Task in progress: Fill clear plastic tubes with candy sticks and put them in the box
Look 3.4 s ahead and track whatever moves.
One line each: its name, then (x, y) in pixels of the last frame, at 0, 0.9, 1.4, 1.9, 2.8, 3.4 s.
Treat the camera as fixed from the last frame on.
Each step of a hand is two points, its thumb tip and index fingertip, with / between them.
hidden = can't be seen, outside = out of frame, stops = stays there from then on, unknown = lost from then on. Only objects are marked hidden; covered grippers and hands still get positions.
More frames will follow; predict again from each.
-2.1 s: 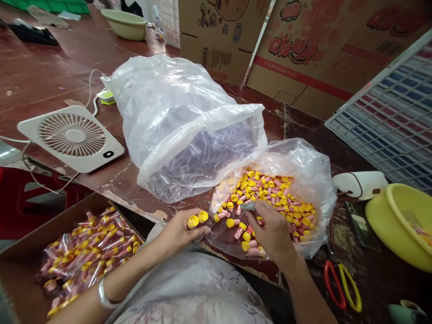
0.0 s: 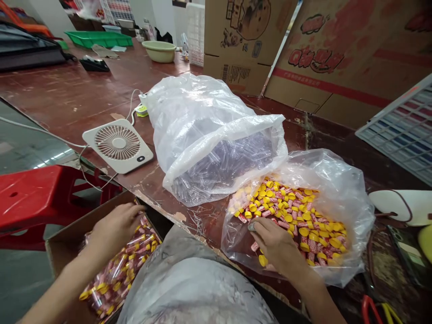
yellow-capped candy tube: hidden (238, 226) (217, 210) (207, 187) (225, 226) (221, 184)
yellow-capped candy stick: hidden hidden hidden (243, 215) (239, 224) hidden
left hand: (144, 215)/(147, 213) (240, 237)/(240, 232) (217, 211)/(222, 207) (207, 186)/(204, 181) (243, 235)/(240, 236) (215, 186)/(215, 186)
right hand: (257, 230)/(251, 233) (238, 234)/(241, 218) (242, 232)/(255, 208) (253, 214)/(249, 217) (229, 242)/(240, 222) (270, 220)/(272, 222)

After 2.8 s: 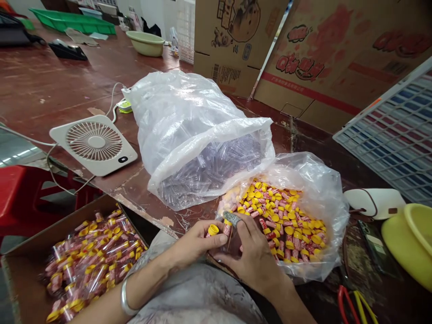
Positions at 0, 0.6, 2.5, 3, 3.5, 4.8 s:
yellow-capped candy tube: (213, 231) (210, 187) hidden hidden hidden hidden
left hand: (232, 240)/(228, 240) (203, 189)/(204, 189) (94, 239)/(84, 242) (155, 222)/(158, 221) (189, 178)/(192, 178) (249, 229)/(246, 222)
right hand: (217, 247)/(229, 226) (257, 221)/(259, 224) unknown

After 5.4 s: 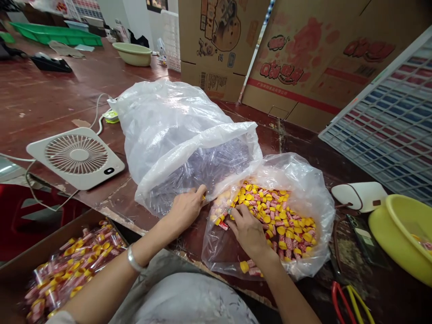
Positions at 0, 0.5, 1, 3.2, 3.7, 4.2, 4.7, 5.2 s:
yellow-capped candy tube: (203, 198) (205, 233) (201, 231) (133, 257) hidden hidden hidden hidden
yellow-capped candy stick: hidden (218, 232) (212, 231) (149, 250) hidden hidden hidden hidden
left hand: (204, 201)/(204, 197) (221, 241)/(221, 238) (212, 240)/(213, 233) (170, 266)/(172, 253) unknown
right hand: (231, 217)/(231, 217) (221, 234)/(220, 227) (211, 255)/(223, 220) (250, 275)/(258, 244) (285, 258)/(283, 268) (250, 245)/(251, 243) (243, 241)/(241, 242) (227, 238)/(226, 228)

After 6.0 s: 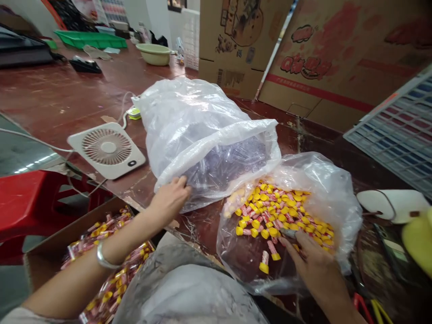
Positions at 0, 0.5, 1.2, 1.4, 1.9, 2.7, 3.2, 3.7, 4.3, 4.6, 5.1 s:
yellow-capped candy tube: (215, 225) (204, 220) (224, 235) (223, 232) (219, 237) (214, 245) (210, 242) hidden hidden hidden hidden
yellow-capped candy stick: hidden hidden (241, 237) (234, 230) (231, 236) (226, 246) (221, 239) hidden hidden hidden hidden
yellow-capped candy stick: (264, 262) (264, 262) (264, 262) (264, 262) (264, 262) (240, 249) (229, 244) hidden hidden hidden hidden
clear plastic tube: hidden hidden hidden hidden hidden hidden hidden hidden hidden (214, 221) (229, 237)
yellow-capped candy stick: hidden hidden hidden hidden hidden hidden hidden hidden hidden (244, 215) (233, 229)
left hand: (179, 194)/(187, 196) (216, 222)/(218, 217) (248, 246)/(241, 247) (240, 242)/(237, 237) (207, 184)/(207, 186) (234, 259)/(234, 255) (237, 260)/(230, 254) unknown
right hand: (280, 242)/(285, 238) (277, 249)/(278, 245) (224, 255)/(239, 237) (231, 255)/(245, 229) (272, 256)/(276, 254) (253, 242)/(253, 252) (214, 265)/(227, 247) (272, 231)/(273, 228) (264, 234)/(269, 232) (246, 222)/(250, 221) (218, 243)/(231, 227)

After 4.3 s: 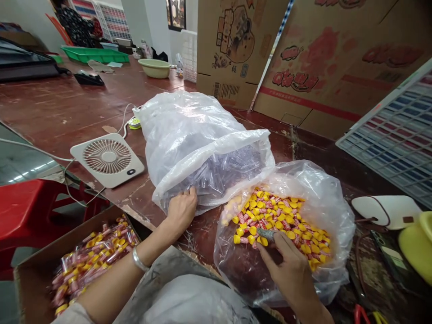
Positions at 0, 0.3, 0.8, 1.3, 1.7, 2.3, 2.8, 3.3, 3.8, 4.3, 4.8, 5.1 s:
clear plastic tube: hidden (211, 230) (226, 245) (216, 226) (210, 215) (215, 232) (210, 205) (210, 223) (215, 239) (202, 243) hidden hidden
yellow-capped candy stick: hidden (241, 223) (230, 237) (218, 224) (210, 215) (215, 230) (210, 205) (210, 223) (215, 239) (202, 243) hidden hidden
yellow-capped candy stick: hidden hidden hidden hidden hidden (232, 232) (214, 201) (220, 222) (226, 239) (211, 244) hidden hidden
yellow-capped candy stick: hidden hidden hidden hidden hidden hidden hidden (257, 237) (238, 243) (219, 249) hidden hidden
left hand: (191, 200)/(191, 197) (210, 237)/(213, 229) (235, 252)/(232, 250) (208, 184)/(213, 186) (216, 211)/(223, 205) (239, 239)/(236, 242) (211, 205)/(215, 205) (227, 233)/(227, 227) (240, 255)/(235, 248) (222, 263)/(219, 254) unknown
right hand: (261, 242)/(265, 240) (243, 230)/(247, 229) (216, 251)/(228, 234) (272, 237)/(273, 241) (265, 239)/(263, 239) (221, 259)/(233, 231) (264, 240)/(265, 233) (262, 240)/(261, 232) (246, 247)/(243, 236) (211, 278)/(223, 245) (274, 246)/(270, 249) (263, 240)/(264, 244)

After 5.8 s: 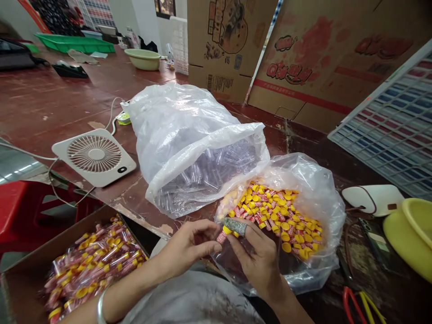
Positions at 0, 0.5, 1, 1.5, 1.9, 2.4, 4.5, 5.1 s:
yellow-capped candy tube: (223, 235) (201, 229) (193, 213) (217, 246) (214, 236) (199, 187) hidden hidden
yellow-capped candy stick: hidden hidden hidden (235, 248) (229, 234) (202, 181) hidden hidden
left hand: (228, 246)/(225, 243) (204, 238)/(209, 233) (197, 216)/(202, 211) (229, 253)/(231, 247) (234, 244)/(230, 245) (192, 187)/(199, 184) (106, 235)/(110, 235) (200, 223)/(202, 217)
right hand: (231, 236)/(226, 226) (222, 251)/(228, 227) (251, 229)/(247, 228) (245, 238)/(245, 246) (216, 254)/(229, 235) (258, 229)/(262, 225) (244, 234)/(237, 234) (243, 235)/(247, 226)

